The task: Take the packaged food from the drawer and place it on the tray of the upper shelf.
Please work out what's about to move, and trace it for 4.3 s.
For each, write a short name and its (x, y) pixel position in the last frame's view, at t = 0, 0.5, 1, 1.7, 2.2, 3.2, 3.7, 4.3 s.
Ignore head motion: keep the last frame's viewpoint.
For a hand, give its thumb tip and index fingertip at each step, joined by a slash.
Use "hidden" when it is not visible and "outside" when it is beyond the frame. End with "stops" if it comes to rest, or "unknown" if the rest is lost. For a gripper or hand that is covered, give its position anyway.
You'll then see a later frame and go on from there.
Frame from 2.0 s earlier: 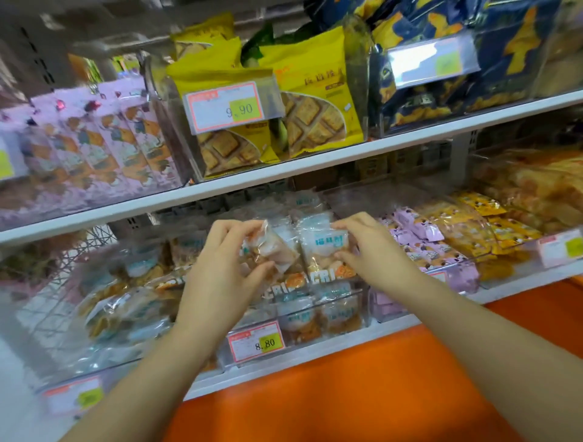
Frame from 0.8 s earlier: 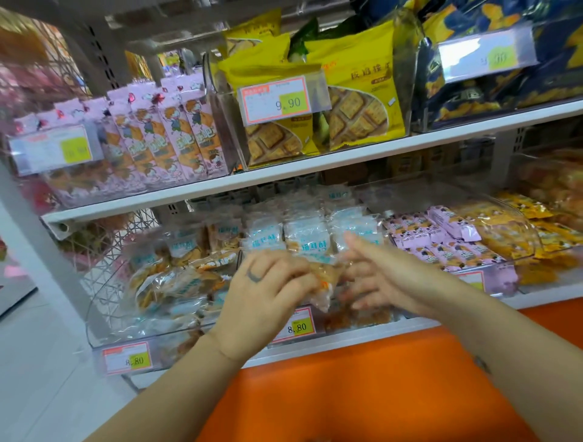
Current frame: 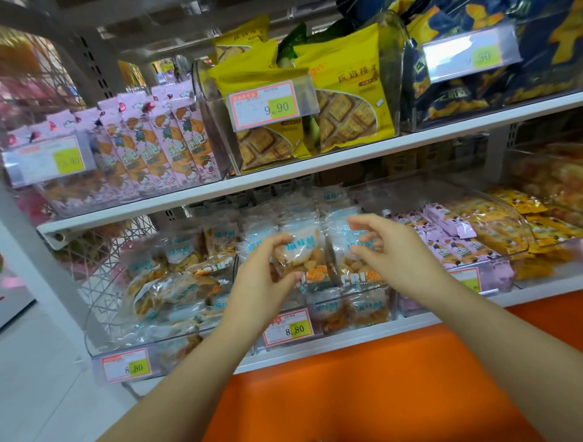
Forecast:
clear snack packet with teal label: hidden hidden hidden (183, 283) (177, 287) (222, 254) (268, 278) (271, 287)
left hand: (304, 271)/(298, 235) (310, 290)/(311, 252) (315, 277)/(321, 237) (175, 322)/(180, 307) (168, 320)/(167, 289) (208, 260)/(194, 239) (256, 259)/(266, 230) (278, 312)/(265, 283)
right hand: (349, 245)/(341, 212) (364, 272)/(340, 238) (367, 270)/(337, 245) (222, 297)/(211, 283) (191, 279)/(187, 267) (257, 244)/(259, 229) (317, 288)/(303, 276) (321, 312)/(305, 267)

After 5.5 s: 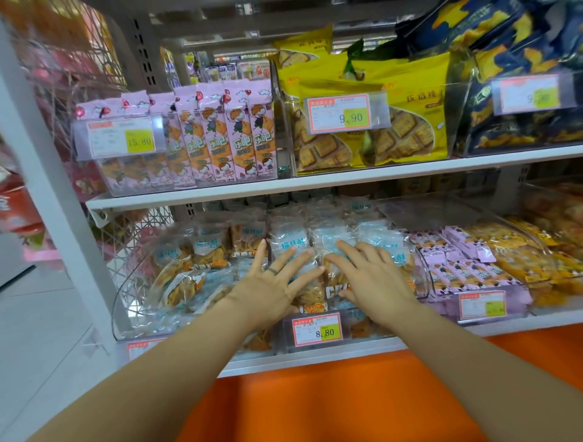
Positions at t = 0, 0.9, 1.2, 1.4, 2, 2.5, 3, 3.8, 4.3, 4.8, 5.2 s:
clear snack packet with teal label: hidden (237, 302) (223, 292) (250, 280) (362, 314) (357, 272) (342, 280) stops
clear snack packet with teal label: hidden hidden hidden hidden (184, 289) (184, 289) (184, 289) (184, 289) (192, 280) (202, 269) (279, 301)
left hand: (303, 303)/(323, 261) (249, 327)/(237, 278) (226, 291)/(228, 280) (234, 256)/(235, 257) (354, 304)/(339, 258) (303, 311)/(316, 274) (277, 317)/(309, 274) (296, 305)/(309, 273) (172, 304)/(182, 268) (189, 273)/(190, 253) (252, 290)/(263, 281)
right hand: (342, 300)/(331, 258) (283, 291)/(279, 290) (289, 293)/(282, 289) (283, 291)/(284, 228) (368, 315)/(377, 274) (367, 273)/(365, 249) (342, 285)/(332, 249) (357, 323)/(339, 275) (315, 291)/(305, 274) (301, 284)/(289, 267) (287, 307)/(273, 254)

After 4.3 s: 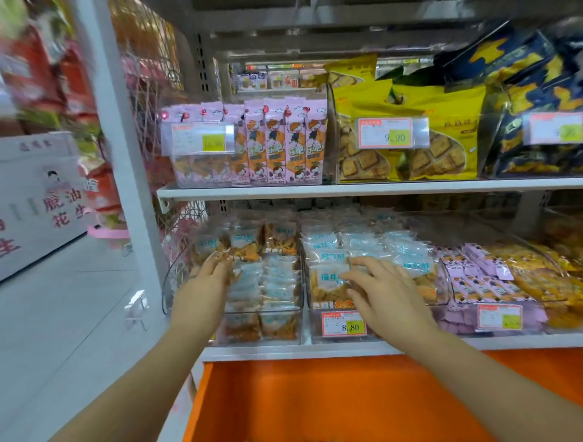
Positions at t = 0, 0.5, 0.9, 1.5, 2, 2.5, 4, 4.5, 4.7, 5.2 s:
clear snack packet with teal label: (235, 268) (248, 258) (320, 289) (270, 268) (249, 246) (272, 237) (272, 239) (278, 245) stops
clear snack packet with teal label: hidden hidden (216, 276) (215, 272) (209, 261) (186, 253) (197, 267) (332, 284) (390, 267) (467, 253)
left hand: (215, 287)/(225, 256) (238, 260)/(239, 243) (297, 278)/(308, 271) (226, 285)/(216, 264) (218, 261)/(222, 254) (191, 252)/(193, 251) (196, 265)/(195, 260) (325, 258)/(313, 252) (376, 262)/(361, 244) (441, 267)/(444, 241)
right hand: (348, 286)/(338, 271) (337, 278)/(326, 263) (327, 295)/(321, 248) (271, 263)/(276, 238) (243, 260)/(265, 253) (262, 240)/(273, 220) (274, 257)/(252, 237) (331, 289)/(329, 275) (384, 284)/(383, 271) (461, 266)/(445, 251)

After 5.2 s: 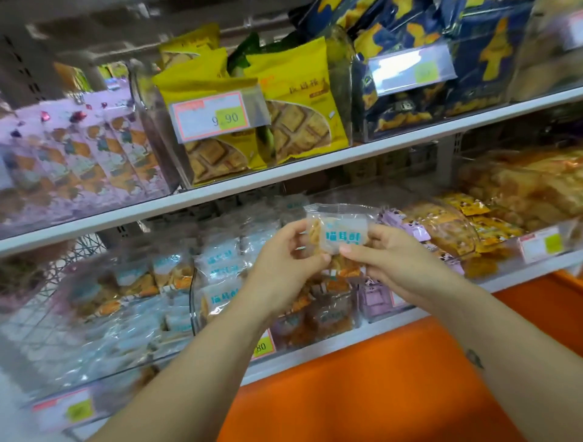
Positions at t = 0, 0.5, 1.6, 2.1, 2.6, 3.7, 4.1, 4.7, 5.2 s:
clear snack packet with teal label: (339, 240) (326, 257) (318, 262) (323, 269) stops
left hand: (329, 258)/(327, 226) (323, 261)/(319, 272) (273, 317)/(289, 290) (295, 301)/(302, 276) (300, 234)/(310, 228) (281, 321)/(292, 288) (277, 309)/(287, 285) (282, 304)/(297, 289) (251, 347)/(266, 331)
right hand: (343, 253)/(334, 236) (329, 245)/(350, 206) (328, 301)/(322, 258) (330, 294)/(318, 266) (342, 308)/(321, 272) (317, 313)/(306, 276) (325, 311)/(307, 281) (329, 313)/(317, 306) (307, 350)/(300, 349)

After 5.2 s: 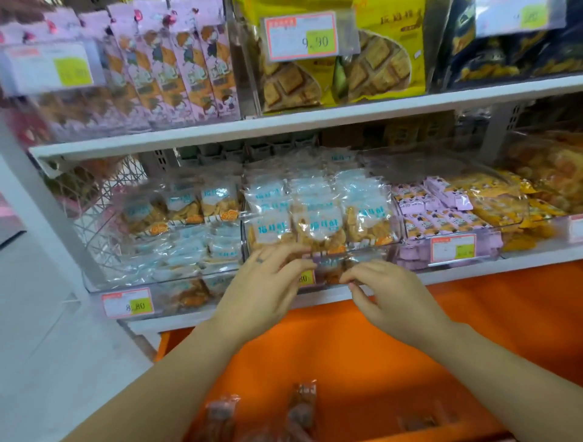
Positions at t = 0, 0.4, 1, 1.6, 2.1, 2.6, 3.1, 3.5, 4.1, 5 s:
bunch of clear snack packets: (264, 424) (264, 424) outside outside (267, 432) (245, 391) (206, 233) (166, 222) (173, 235) (133, 241)
left hand: (300, 274)/(315, 263) (248, 369)/(257, 355) outside/(243, 435) outside/(263, 417) (256, 431)/(264, 408) (220, 403)/(227, 371) (167, 254)/(169, 207) (129, 239)/(117, 203) (120, 243)/(131, 234) (116, 230)/(123, 208)
right hand: (350, 285)/(341, 285) (312, 362)/(300, 347) outside/(278, 397) outside/(293, 427) (299, 420)/(298, 401) (287, 397)/(289, 370) (233, 262)/(246, 235) (153, 230)/(172, 217) (158, 225)/(161, 227) (147, 234)/(158, 193)

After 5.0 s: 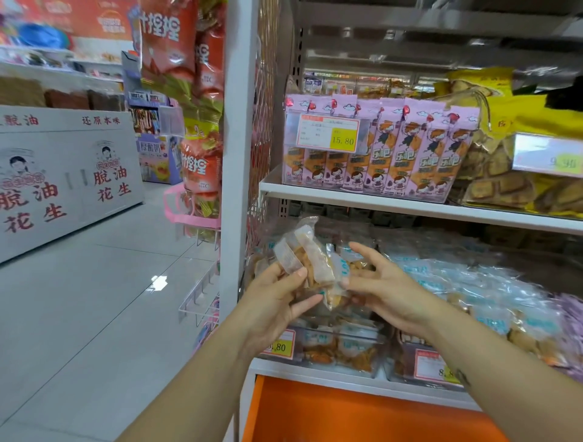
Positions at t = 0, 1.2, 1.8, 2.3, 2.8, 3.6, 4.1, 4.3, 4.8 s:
bunch of clear snack packets: (264, 269) (264, 269) (264, 269) (264, 269) (264, 269) (264, 269) (288, 270) (286, 272) (307, 258)
small stack of clear snack packets: (312, 261) (335, 282) (337, 307) (344, 290) (360, 265) (363, 281) (366, 280) (366, 280) hidden
left hand: (309, 271)/(315, 252) (310, 254)/(326, 254) (308, 259)/(340, 275) (349, 320)/(323, 263) (363, 281)/(342, 245) (368, 280)/(339, 266) (294, 275)/(299, 249) (268, 281)/(276, 247) (273, 258)/(275, 231)
right hand: (335, 283)/(340, 245) (345, 281)/(340, 273) (340, 314)/(337, 292) (350, 289)/(346, 285) (403, 306)/(395, 287) (402, 306)/(394, 291) (355, 297)/(346, 279) (308, 291)/(302, 251) (311, 266)/(336, 217)

